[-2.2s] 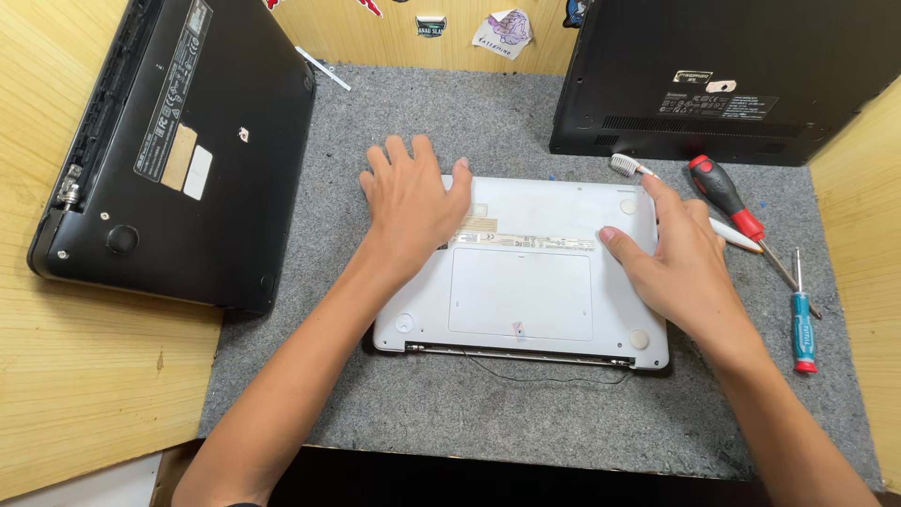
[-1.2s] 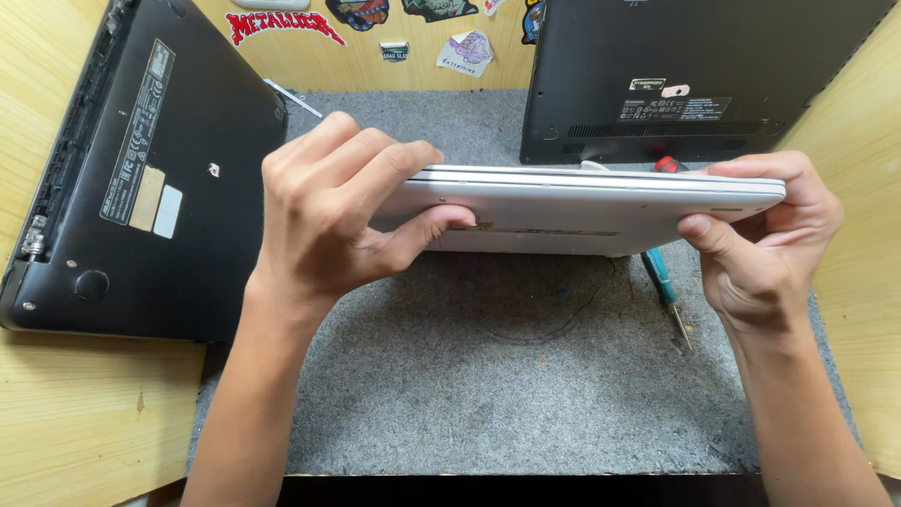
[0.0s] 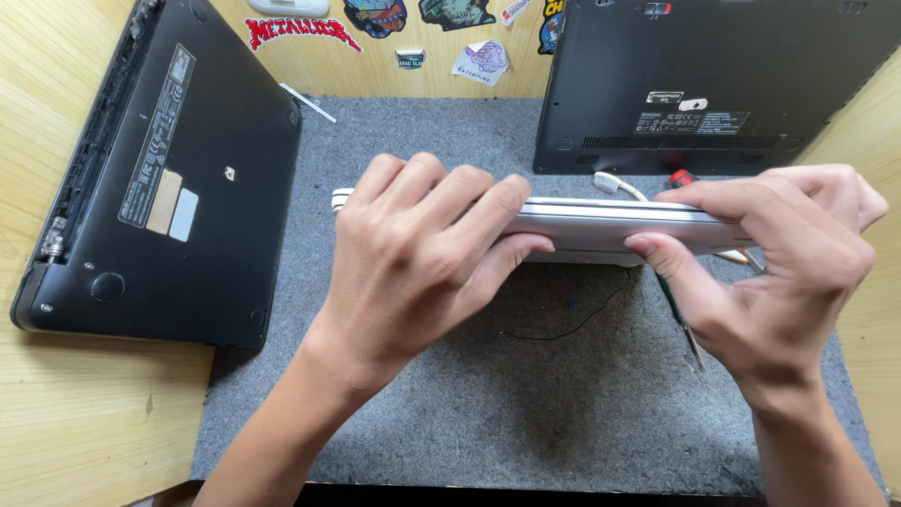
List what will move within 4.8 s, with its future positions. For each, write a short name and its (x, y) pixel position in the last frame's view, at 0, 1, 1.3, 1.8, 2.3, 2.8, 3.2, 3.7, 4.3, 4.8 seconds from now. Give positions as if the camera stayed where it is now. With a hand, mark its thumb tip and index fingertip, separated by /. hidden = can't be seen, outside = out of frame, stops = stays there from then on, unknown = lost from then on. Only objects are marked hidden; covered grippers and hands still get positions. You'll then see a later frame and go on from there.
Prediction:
white laptop: (563, 228) (561, 197) (564, 183) (557, 166) (547, 159) (522, 113) (516, 129) (528, 153) (559, 202) (598, 235)
left hand: (555, 225)/(509, 203) (397, 155)/(418, 143) (420, 217)/(414, 207) (429, 243)/(425, 222) (428, 223)/(433, 192) (391, 151)/(398, 142) (372, 119)/(389, 123) (342, 126)/(356, 101) (365, 155)/(368, 152) (522, 242)/(480, 175)
right hand: (630, 227)/(678, 198) (711, 218)/(706, 175) (671, 236)/(684, 204) (642, 252)/(659, 204) (636, 262)/(647, 219) (630, 236)/(635, 196) (622, 243)/(629, 214) (654, 236)/(659, 217) (704, 239)/(715, 207) (749, 248)/(764, 235)

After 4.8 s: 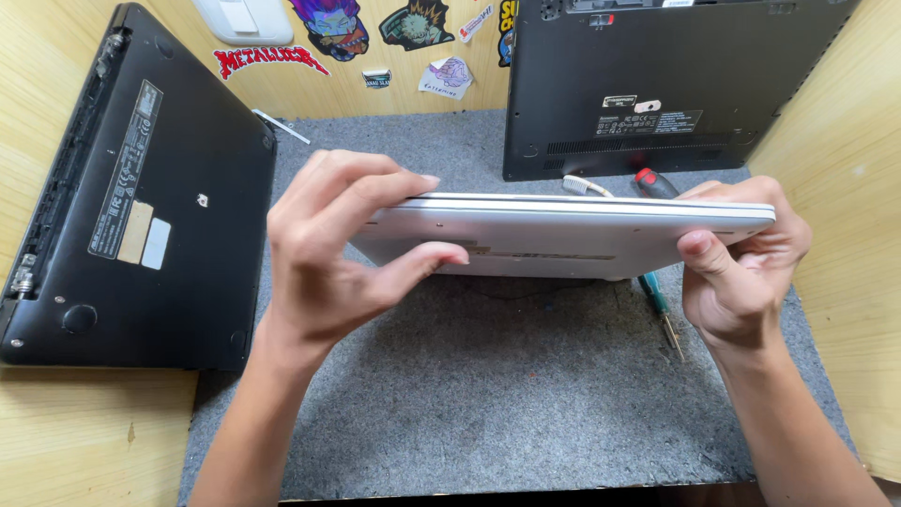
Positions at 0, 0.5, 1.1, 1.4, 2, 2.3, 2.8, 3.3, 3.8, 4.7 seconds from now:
white laptop: (549, 237) (544, 242) (546, 237) (543, 215) (515, 205) (523, 195) (529, 192) (514, 184) (403, 247) (188, 254)
left hand: (472, 249)/(427, 188) (523, 225)/(484, 223) (540, 233)/(494, 228) (489, 207)/(452, 149) (449, 180)/(425, 143) (383, 209)/(379, 173) (414, 254)/(402, 217) (411, 255)/(398, 229) (349, 374)/(324, 351) (280, 359)/(245, 368)
right hand: (694, 238)/(710, 225) (678, 244)/(697, 216) (592, 223)/(633, 207) (611, 189)/(658, 150) (588, 172)/(637, 120) (660, 195)/(666, 162) (617, 258)/(611, 227) (606, 248)/(608, 213) (601, 218)/(609, 180) (594, 227)/(591, 221)

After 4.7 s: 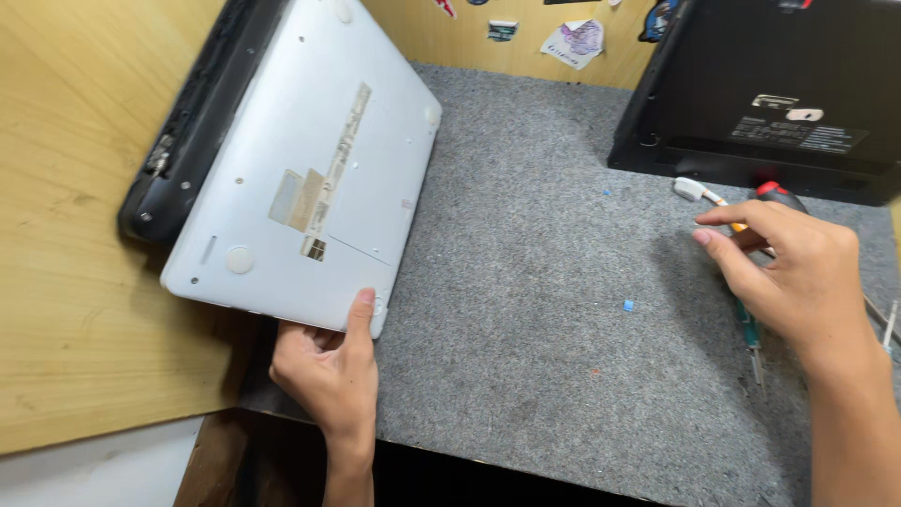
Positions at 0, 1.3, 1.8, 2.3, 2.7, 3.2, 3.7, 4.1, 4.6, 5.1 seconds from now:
white laptop: (313, 169) (341, 144) stops
small black laptop base: (781, 96) (781, 96) (811, 103) (803, 75) (579, 160) (568, 287) (581, 287) (587, 265) (581, 238) (585, 236)
teal screwdriver with red cap: (750, 331) hidden (736, 244) (756, 245) (773, 245) (802, 228) (787, 245) (752, 256) (689, 293) (683, 297)
left hand: (365, 291)/(330, 292) (687, 121)/(633, 56) (728, 112)/(671, 97) (739, 56)/outside (503, 157)/(489, 132) (482, 260)/(471, 237) (607, 397)/(610, 269) (617, 370)/(619, 242) (614, 314)/(620, 213) (612, 280)/(616, 214)
right hand: (707, 232)/(706, 224) (749, 266)/(732, 239) (746, 256)/(738, 221) (764, 256)/(740, 228) (781, 262)/(779, 236) (795, 233)/(785, 205) (789, 195)/(862, 166) (738, 209)/(772, 194) (695, 258)/(723, 256) (681, 263)/(703, 261)

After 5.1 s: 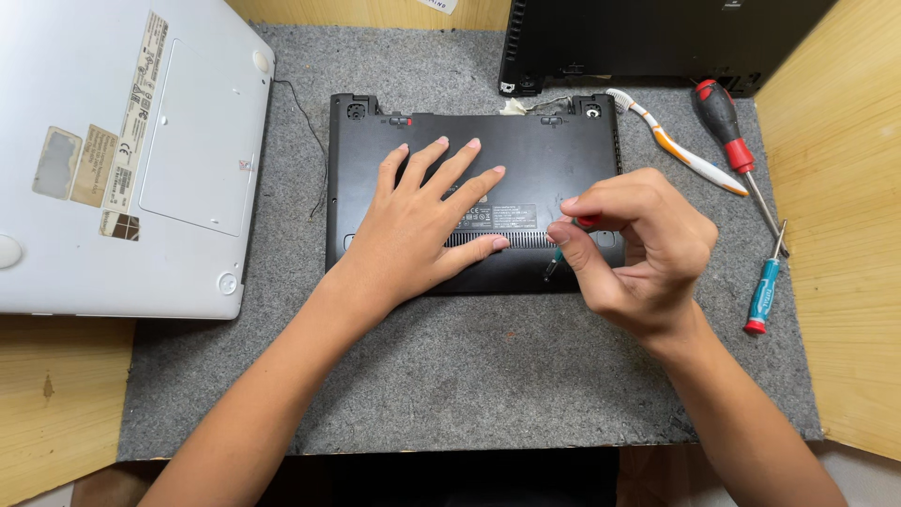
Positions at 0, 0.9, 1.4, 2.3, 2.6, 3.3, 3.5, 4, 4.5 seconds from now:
teal screwdriver with red cap: (562, 252) (584, 249) (580, 244) (573, 234) (574, 239) (566, 236) (561, 238) (570, 224) (571, 231)
left hand: (505, 243)/(499, 171) (579, 262)/(600, 238) (581, 260)/(571, 261) (588, 252)/(547, 247) (580, 263)/(579, 247) (570, 259)/(579, 244) (583, 275)/(535, 249) (576, 261)/(552, 237) (553, 267)/(559, 260)
right hand: (554, 216)/(574, 211) (597, 226)/(596, 236) (578, 250)/(556, 251) (579, 253)/(573, 195) (590, 238)/(578, 169) (582, 235)/(559, 207) (547, 256)/(554, 233) (572, 222)/(568, 206) (569, 233)/(565, 217)

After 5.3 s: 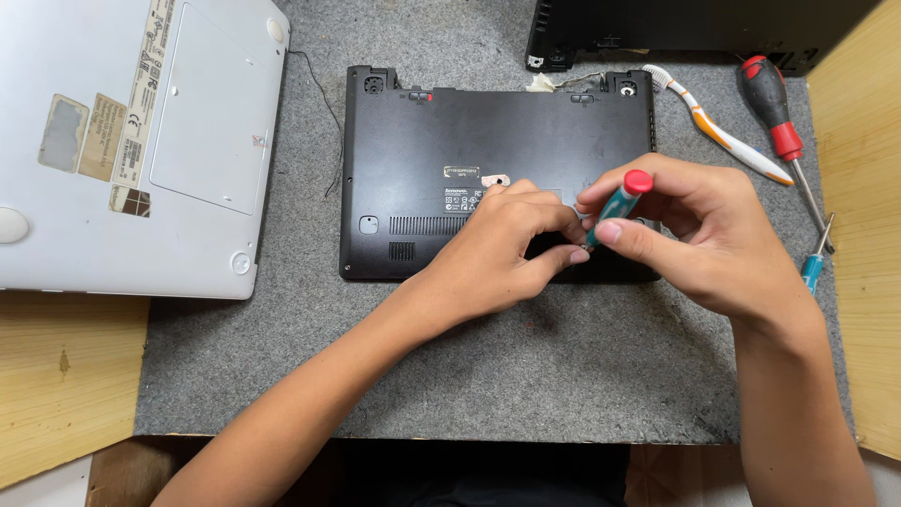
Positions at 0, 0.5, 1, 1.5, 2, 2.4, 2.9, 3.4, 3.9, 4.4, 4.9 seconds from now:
teal screwdriver with red cap: (605, 221) (617, 223) (647, 199) (802, 140) outside outside outside (885, 119) (793, 149) (804, 167) (778, 162)
white and orange toothbrush: (712, 130) (712, 130) (712, 130) (712, 130) (733, 140) (737, 149) (717, 154) (706, 207) (721, 115) (762, 110) (725, 128)
left hand: (587, 260)/(580, 251) (583, 258)/(587, 253) (579, 259)/(600, 245) (594, 251)/(584, 251) (726, 107)/(713, 121) (717, 112)/(735, 112) (703, 106)/(722, 129) (689, 197)/(703, 178) (657, 82)/(695, 79) (718, 85)/(721, 104) (650, 98)/(644, 94)
right hand: (599, 228)/(586, 207) (600, 248)/(617, 188) (649, 175)/(661, 159) (854, 85)/(865, 91) outside outside outside (853, 84)/(836, 94) (781, 155)/(765, 148) (778, 175)/(763, 172) (728, 177)/(750, 177)

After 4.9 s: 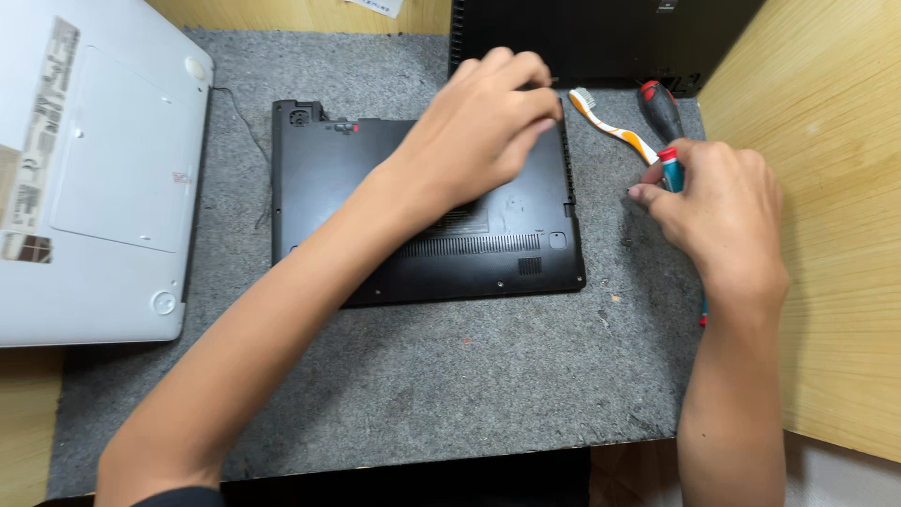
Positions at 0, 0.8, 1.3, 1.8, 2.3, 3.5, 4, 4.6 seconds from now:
teal screwdriver with red cap: (673, 176) (385, 239) (363, 255) (362, 245) (365, 237) (342, 243) (349, 251) (353, 238)
left hand: (550, 125)/(546, 121) (302, 181)/(326, 176) (343, 248)/(355, 201) (347, 252)/(368, 213) (344, 248)/(370, 209) (364, 269)/(311, 243) (379, 289)/(356, 226) (366, 253)/(352, 227)
right hand: (634, 192)/(653, 190) (368, 261)/(374, 238) (367, 276)/(366, 256) (364, 272)/(378, 263) (370, 263)/(385, 251) (357, 292)/(369, 265) (349, 285)/(354, 268) (357, 283)/(371, 277)

